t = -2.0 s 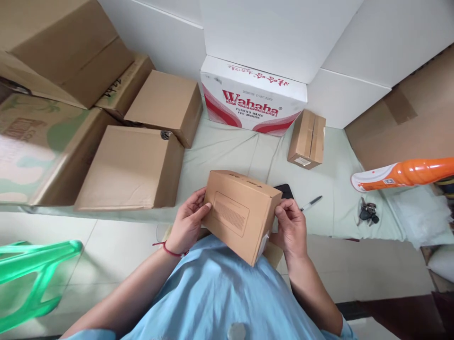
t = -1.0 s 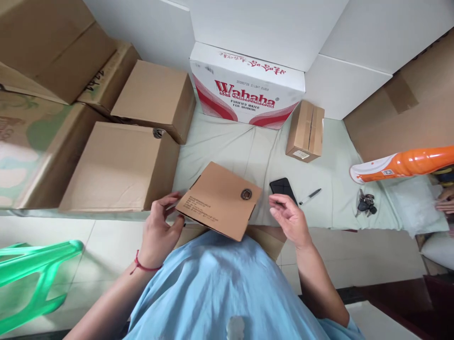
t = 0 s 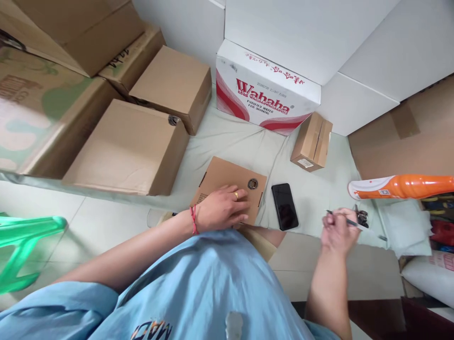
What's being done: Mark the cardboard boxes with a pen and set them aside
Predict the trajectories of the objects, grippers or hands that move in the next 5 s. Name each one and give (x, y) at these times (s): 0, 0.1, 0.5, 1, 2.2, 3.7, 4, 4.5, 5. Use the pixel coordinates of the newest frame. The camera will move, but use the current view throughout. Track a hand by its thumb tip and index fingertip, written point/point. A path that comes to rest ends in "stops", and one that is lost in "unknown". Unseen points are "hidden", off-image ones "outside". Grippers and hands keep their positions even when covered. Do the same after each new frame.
pen: (346, 220) (321, 215) (269, 196) (267, 195) (264, 197) (268, 198) (268, 198) (264, 199) (261, 198)
left hand: (248, 216)/(249, 208) (244, 205)/(250, 204) (241, 198)/(246, 198) stops
right hand: (336, 207)/(336, 216) (301, 200)/(304, 204) (261, 184)/(261, 182) (260, 185)/(258, 186) (258, 189)/(254, 191) (263, 190)/(261, 191) (263, 191)/(261, 194) (260, 192)/(258, 196) (255, 188)/(252, 189)

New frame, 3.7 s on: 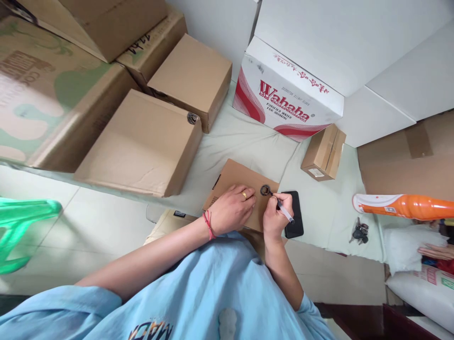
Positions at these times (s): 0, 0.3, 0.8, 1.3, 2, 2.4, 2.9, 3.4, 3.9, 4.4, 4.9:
flat brown cardboard box with black print: (241, 194) (241, 194) (241, 194) (241, 194) (241, 194) (241, 194) (241, 194) (245, 197) (246, 207) (251, 202) (245, 201)
pen: (282, 208) (281, 209) (279, 210) (276, 208) (284, 216) (320, 223) (327, 219) stops
black smartphone: (294, 214) (294, 214) (294, 214) (294, 214) (294, 214) (294, 214) (294, 214) (292, 210) (291, 214) (303, 225) (278, 208)
left hand: (252, 204)/(254, 206) (252, 204)/(253, 205) (253, 204)/(254, 205) (251, 204)/(254, 204) (251, 203)/(254, 203) (251, 203)/(254, 203) (251, 203)/(255, 202) (232, 215)/(241, 178) (225, 237)/(248, 195) (237, 231)/(249, 192) (238, 231)/(250, 190)
right hand: (275, 198)/(273, 199) (275, 199)/(272, 202) (273, 200)/(270, 203) (268, 196)/(264, 195) (273, 201)/(269, 202) (313, 218)/(312, 210) (301, 218)/(309, 211) (280, 217)/(297, 211) (279, 216)/(295, 214) (286, 227)/(305, 220) (261, 212)/(285, 204)

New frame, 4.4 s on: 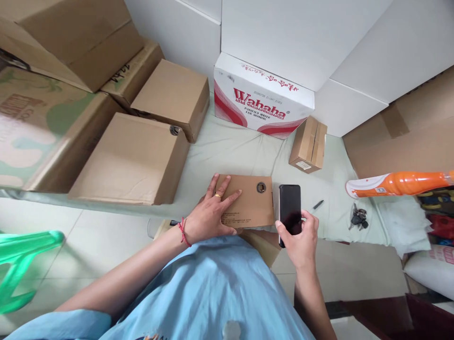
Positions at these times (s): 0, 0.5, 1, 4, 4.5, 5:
flat brown cardboard box with black print: (243, 201) (237, 201) (244, 200) (17, 135) stops
long taped cardboard box: (309, 144) (309, 144) (309, 144) (265, 201) (254, 212) (234, 229)
black smartphone: (290, 213) (261, 200) (289, 200) (294, 209) stops
left hand: (232, 231)/(239, 192) (234, 231)/(241, 190) (234, 220)/(229, 187) (227, 194)/(228, 192) (219, 196)/(212, 183) (217, 204)/(212, 188)
right hand: (279, 221)/(298, 211) (251, 209)/(273, 197) (277, 207)/(298, 200) (304, 230)/(273, 216) (302, 220)/(265, 218) (265, 277)/(261, 224)

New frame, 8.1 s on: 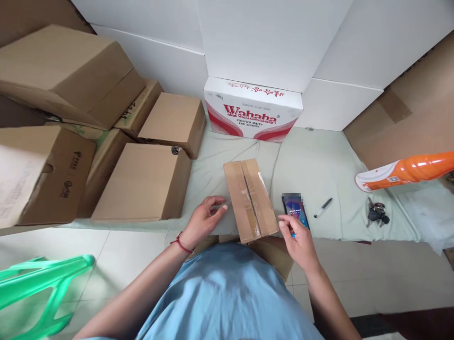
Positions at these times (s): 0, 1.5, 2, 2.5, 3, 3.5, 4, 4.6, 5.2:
long taped cardboard box: (250, 199) (240, 193) (235, 191) stops
pen: (323, 207) hidden (246, 147) (236, 149) (235, 149) (235, 151) (238, 150) stops
left hand: (229, 205)/(226, 202) (259, 209)/(256, 188) (259, 209)/(257, 186) stops

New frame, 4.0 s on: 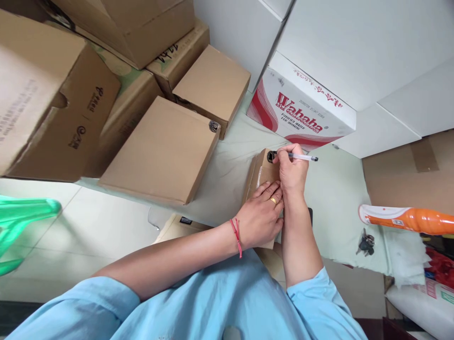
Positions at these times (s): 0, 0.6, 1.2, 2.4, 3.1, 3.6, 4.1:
pen: (297, 157) (298, 157) (299, 160) (296, 160) (338, 238) (344, 225) (344, 225)
left hand: (284, 217)/(287, 194) (283, 217)/(288, 195) (283, 216)/(288, 195) (283, 218)/(286, 195) (278, 212)/(282, 208) (263, 224)/(241, 186) (263, 230)/(255, 193)
right hand: (281, 151)/(281, 154) (284, 153)/(285, 156) (284, 154)/(288, 162) (279, 155)/(283, 163) (329, 233)/(328, 226) (332, 239)/(349, 236) (328, 241)/(333, 237)

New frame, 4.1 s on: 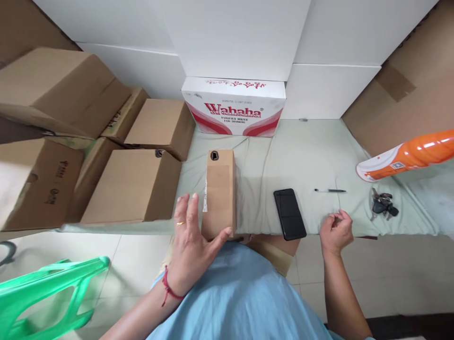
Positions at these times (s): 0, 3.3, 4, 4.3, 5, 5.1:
flat brown cardboard box with black print: (34, 184) (217, 215) (224, 204) (227, 204) (242, 199) (239, 199)
left hand: (227, 224)/(199, 193) (188, 201)/(195, 202) (190, 207)/(188, 200) (199, 198)/(196, 190) (218, 230)/(216, 204) (218, 222)/(209, 202)
right hand: (332, 217)/(339, 211) (333, 220)/(330, 214) (340, 207)/(338, 203) (310, 196)/(308, 193) (264, 211)/(262, 204) (264, 214)/(264, 204)

